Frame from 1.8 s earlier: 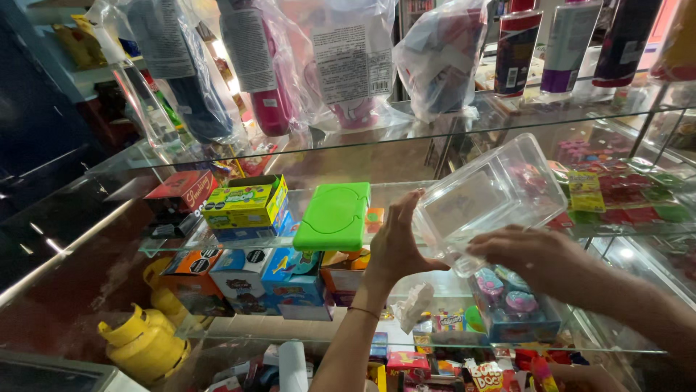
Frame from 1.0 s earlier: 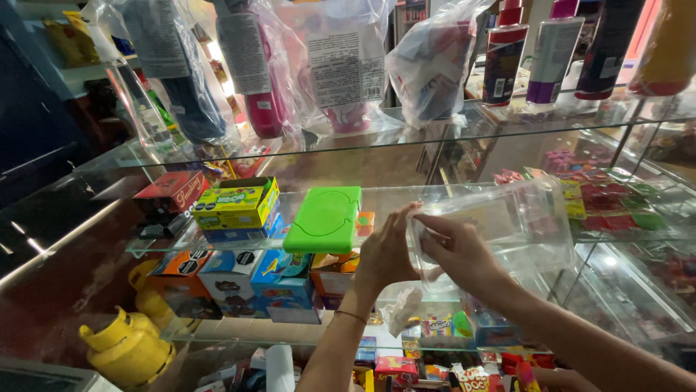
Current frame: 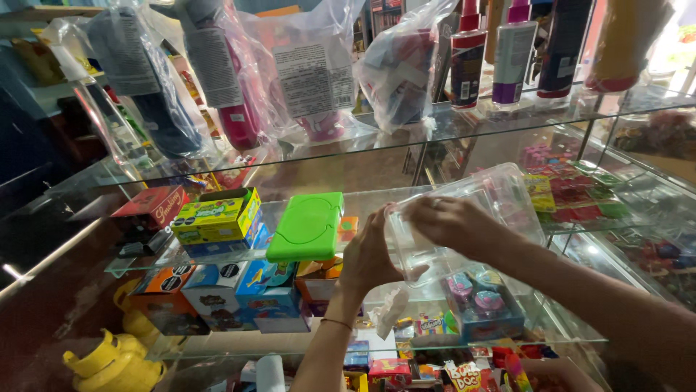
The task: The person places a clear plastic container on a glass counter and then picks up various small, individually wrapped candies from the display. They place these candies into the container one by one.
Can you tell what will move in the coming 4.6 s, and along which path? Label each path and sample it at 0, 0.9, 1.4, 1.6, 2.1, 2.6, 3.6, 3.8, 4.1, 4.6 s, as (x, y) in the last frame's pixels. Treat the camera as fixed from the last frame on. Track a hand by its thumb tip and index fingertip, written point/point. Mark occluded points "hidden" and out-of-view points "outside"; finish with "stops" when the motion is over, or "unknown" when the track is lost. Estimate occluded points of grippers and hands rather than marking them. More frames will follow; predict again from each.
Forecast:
clear plastic container: (465, 221) (466, 228) (436, 276) (436, 318) (415, 321) (420, 335) (478, 297) (439, 284) (418, 274) (473, 335)
white paper tissue: hidden hidden hidden hidden hidden (400, 297) (458, 354) (467, 363) (478, 374) hidden
left hand: (425, 269)/(389, 206) (424, 268)/(388, 209) (398, 360)/(352, 247) (405, 340)/(396, 275) (381, 302)/(391, 307) (390, 321)/(407, 316) (470, 378)/(476, 368) (479, 373)/(472, 378) outside/(465, 351) outside
right hand: (420, 218)/(418, 224) (478, 256)/(467, 266) (435, 326)/(439, 330) (462, 313)/(442, 276) (437, 327)/(421, 299) (433, 351)/(404, 310) unknown

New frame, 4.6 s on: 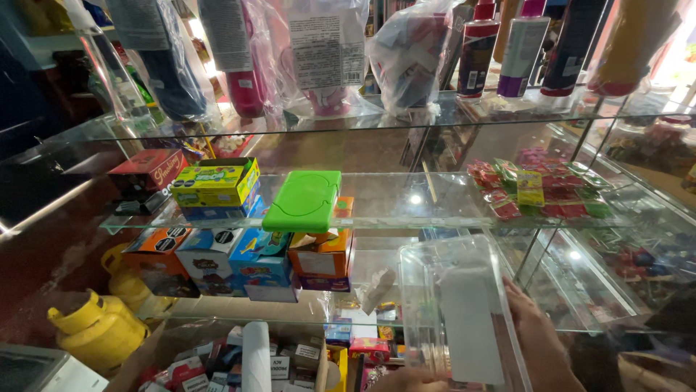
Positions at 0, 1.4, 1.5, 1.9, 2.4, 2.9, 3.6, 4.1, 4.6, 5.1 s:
clear plastic container: (460, 316) (425, 186) (423, 184) (402, 186) stops
yellow candy packet: (530, 187) (530, 187) (530, 187) (530, 187) (530, 187) (553, 167) (493, 165) (481, 162) (476, 155) (475, 164)
left hand: (460, 380)/(473, 373) (394, 204)/(415, 190) (388, 202)/(414, 188) (366, 206)/(396, 187) (536, 196)/(527, 188) (547, 188)/(539, 167) (489, 169)/(477, 162) (473, 162)/(468, 159) (497, 161)/(478, 162) (472, 163)/(476, 170)
right hand: (496, 299)/(478, 290) (515, 303)/(510, 276) (512, 300)/(508, 276) (507, 304)/(507, 281) (512, 302)/(509, 282) (509, 300)/(512, 282) (497, 164)/(509, 139) (497, 160)/(487, 136) (486, 169)/(480, 146) (481, 173)/(481, 146)

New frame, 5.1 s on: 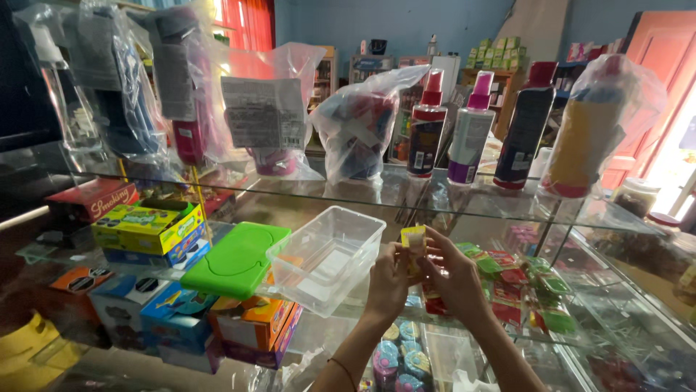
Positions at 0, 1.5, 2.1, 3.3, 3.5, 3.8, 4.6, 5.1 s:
yellow candy packet: (413, 248) (416, 247) (418, 245) (417, 247) (417, 248) (419, 249) (422, 242) (425, 236)
left hand: (409, 247)/(415, 254) (405, 257)/(406, 247) (406, 258)/(408, 249) (405, 256)/(407, 247) (406, 256)/(408, 247) (406, 254)/(409, 247) (406, 253)/(412, 245) (432, 251)/(419, 243)
right hand: (418, 259)/(423, 229) (418, 252)/(423, 229) (418, 254)/(424, 237) (416, 255)/(423, 238) (415, 254)/(423, 237) (418, 254)/(425, 235) (426, 249)/(433, 231) (436, 250)/(431, 240)

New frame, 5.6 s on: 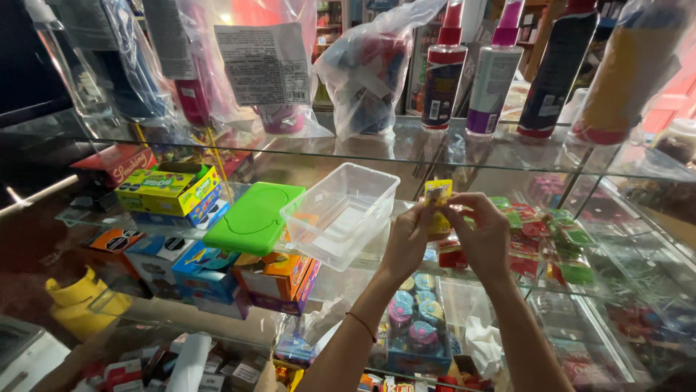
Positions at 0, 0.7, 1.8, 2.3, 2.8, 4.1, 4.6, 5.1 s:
yellow candy packet: (437, 204) (354, 195) (353, 235) stops
left hand: (436, 202)/(449, 211) (351, 203)/(349, 184) (365, 198)/(368, 199) (425, 218)/(423, 198) (423, 219)/(425, 194) (430, 225)/(419, 208) (418, 220)/(422, 205) (420, 221)/(422, 210)
right hand: (441, 208)/(450, 200) (449, 206)/(446, 195) (448, 201)/(443, 195) (465, 196)/(463, 189) (460, 197)/(462, 189) (428, 217)/(430, 197) (430, 212)/(441, 194) (441, 206)/(449, 199)

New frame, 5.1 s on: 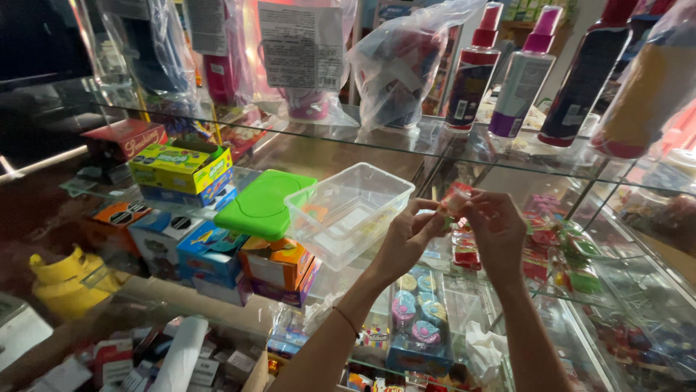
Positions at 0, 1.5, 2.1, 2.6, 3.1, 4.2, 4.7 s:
red candy packet: (456, 201) (357, 209) stops
red candy packet: (467, 253) (467, 253) (470, 254) (453, 210) (445, 214) stops
left hand: (444, 218)/(446, 208) (369, 200)/(372, 197) (483, 244)/(447, 239) (445, 218)/(448, 210) (435, 218)/(435, 214) stops
right hand: (465, 204)/(475, 198) (480, 191)/(474, 196) (514, 192)/(496, 200) (485, 195)/(484, 196) (448, 208)/(450, 200) stops

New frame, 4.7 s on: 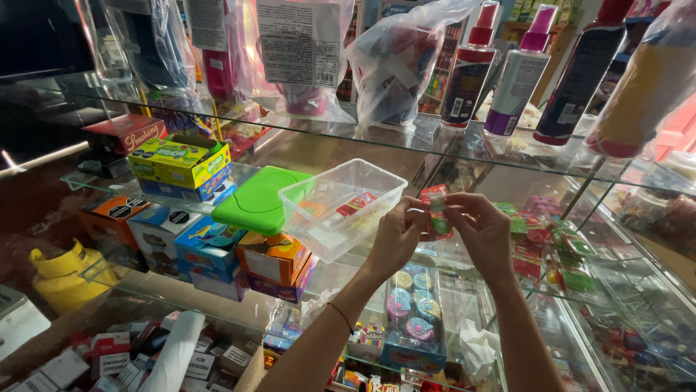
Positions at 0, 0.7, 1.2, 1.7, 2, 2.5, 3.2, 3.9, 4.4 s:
red candy packet: (436, 211) (359, 190) (355, 194) (351, 198) stops
red candy packet: (462, 214) (462, 214) (462, 214) (462, 214) (471, 218) (459, 207) (451, 200) (442, 200) (443, 205)
left hand: (430, 214)/(433, 209) (357, 178)/(358, 177) (366, 179)/(364, 186) (377, 183)/(389, 185) (452, 211)/(456, 218) (451, 203)/(448, 205) (439, 207)/(437, 206) (436, 206)/(439, 203) (442, 202)/(448, 206)
right hand: (443, 210)/(447, 195) (461, 198)/(462, 192) (457, 201)/(459, 197) (508, 192)/(508, 190) (529, 196)/(526, 193) (515, 193)/(513, 189) (457, 207)/(454, 199) (452, 209)/(454, 194) (445, 213)/(456, 196)

